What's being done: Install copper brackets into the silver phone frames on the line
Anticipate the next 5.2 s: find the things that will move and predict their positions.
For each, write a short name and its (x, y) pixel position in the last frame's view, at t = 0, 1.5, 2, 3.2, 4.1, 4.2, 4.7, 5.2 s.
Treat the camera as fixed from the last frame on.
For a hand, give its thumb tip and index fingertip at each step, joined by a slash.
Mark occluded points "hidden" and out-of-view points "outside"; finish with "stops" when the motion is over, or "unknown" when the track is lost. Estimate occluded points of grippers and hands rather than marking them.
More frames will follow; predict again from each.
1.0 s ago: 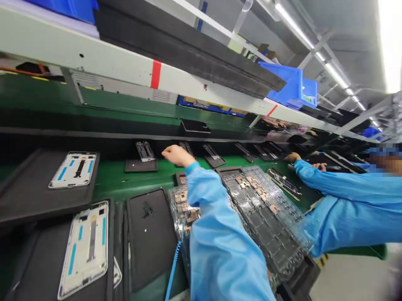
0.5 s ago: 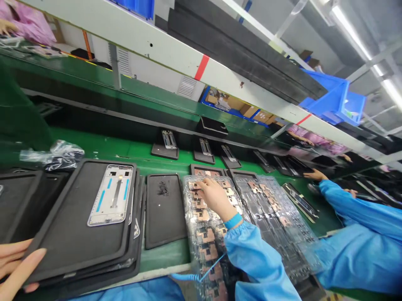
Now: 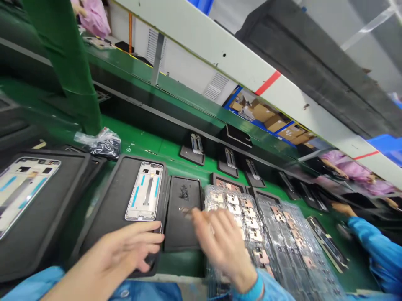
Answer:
copper bracket: (187, 212) (118, 208) (124, 200) (128, 216) (125, 218) (124, 211) (174, 177) (160, 154)
left hand: (143, 242)/(151, 223) (121, 198)/(127, 197) (126, 199)/(127, 186) (122, 223)/(137, 200) (125, 222)/(137, 194) (124, 207)/(133, 192) (158, 175)/(164, 178) (142, 189)/(153, 181)
right hand: (199, 224)/(193, 213) (194, 182)/(196, 183) (191, 184)/(191, 188) (141, 219)/(143, 228) (134, 222)/(137, 231) (141, 224)/(143, 205) (178, 177)/(177, 171) (162, 159)/(160, 155)

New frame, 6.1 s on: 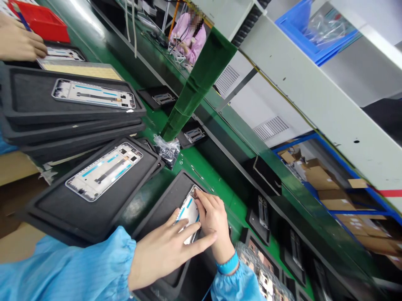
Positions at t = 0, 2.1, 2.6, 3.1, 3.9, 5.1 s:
black foam tray: (190, 136) (208, 157) (210, 183) (178, 228) stops
silver phone frame: (195, 135) (216, 154) (219, 179) (194, 217) stops
copper bracket: hidden outside outside (206, 299) (188, 227) (188, 242)
left hand: (185, 240)/(214, 235) (198, 163)/(197, 160) (194, 194)/(189, 193) unknown
right hand: (198, 199)/(193, 191) outside/(264, 296) outside outside/(214, 293) (226, 230)/(222, 231) (201, 252)/(196, 260)

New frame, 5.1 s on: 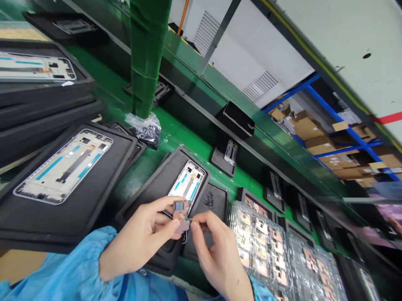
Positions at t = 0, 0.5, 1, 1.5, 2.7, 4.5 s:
black foam tray: (168, 205) (168, 205) (168, 205) (168, 205) (168, 205) (204, 141)
silver phone frame: (187, 188) (187, 188) (187, 188) (187, 188) (187, 188) (220, 135)
copper bracket: (180, 216) (179, 220) (214, 206) (231, 177) (191, 170) hidden
left hand: (184, 218)/(186, 201) (184, 221)/(186, 205) (206, 200)/(213, 206) (189, 185)/(197, 177) (182, 219)/(198, 212) (209, 139)/(204, 135)
right hand: (194, 222)/(191, 229) (191, 223)/(188, 234) (220, 243)/(225, 205) (243, 179)/(229, 169) (194, 172)/(189, 169) (317, 265)/(306, 248)

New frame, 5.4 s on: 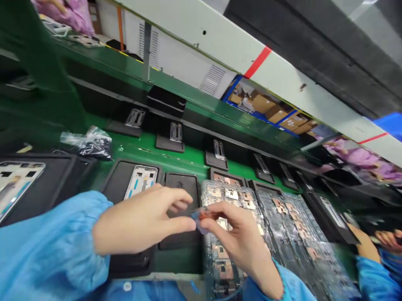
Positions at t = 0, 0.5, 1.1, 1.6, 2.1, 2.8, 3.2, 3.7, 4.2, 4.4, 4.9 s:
black foam tray: (128, 124) (128, 124) (128, 124) (128, 124) (128, 124) (128, 124) (152, 135) (145, 164) (126, 236) (131, 227) (131, 227)
silver phone frame: (135, 118) (135, 118) (135, 118) (135, 118) (135, 118) (135, 118) (156, 127) (150, 156) (134, 225) stops
copper bracket: (202, 217) (123, 211) (131, 210) (134, 213) (129, 217) (208, 164) (223, 163) (227, 169) (201, 173) (182, 178) (135, 190)
left hand: (197, 217)/(195, 208) (125, 202)/(128, 210) (132, 204)/(140, 207) (133, 211)/(137, 220) (134, 206)/(138, 213) (178, 158)/(176, 159) (148, 142)/(149, 137) unknown
right hand: (202, 221)/(203, 218) (189, 196)/(187, 200) (153, 207)/(152, 212) (147, 207)/(147, 214) (142, 210)/(144, 219) (214, 165)/(213, 156) (231, 164)/(225, 158) (236, 168)/(227, 162) (206, 173)/(202, 162) (189, 176)/(185, 169) (138, 196)/(129, 190)

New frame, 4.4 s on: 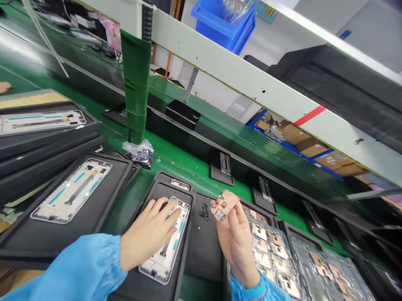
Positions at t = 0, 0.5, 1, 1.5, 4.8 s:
copper bracket: (224, 205) (175, 204) (175, 204) (177, 205) hidden
left hand: (174, 220)/(182, 210) (171, 271)/(181, 261) (160, 254)/(178, 258) (164, 255)/(181, 258) unknown
right hand: (233, 206)/(226, 197) (177, 211)/(171, 203) (175, 211)/(170, 203) (178, 214)/(171, 202) outside/(291, 285)

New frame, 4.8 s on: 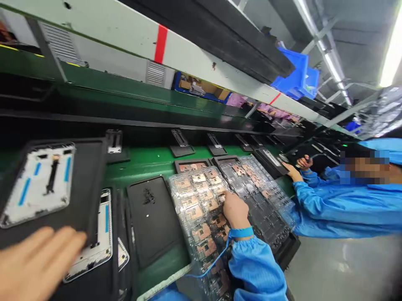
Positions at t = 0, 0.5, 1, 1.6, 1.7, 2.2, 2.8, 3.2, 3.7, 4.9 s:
copper bracket: (222, 198) (224, 196) outside (29, 293) (29, 290) (30, 295) (35, 297) (29, 300) outside (33, 193)
right hand: (230, 202)/(224, 196) (225, 195)/(223, 195) (136, 230)/(134, 229) (154, 199)/(152, 205) (152, 199)/(150, 206) (72, 270)/(75, 280) (68, 269)/(70, 278) (62, 272)/(71, 280) (65, 279)/(73, 289) (32, 196)/(33, 186)

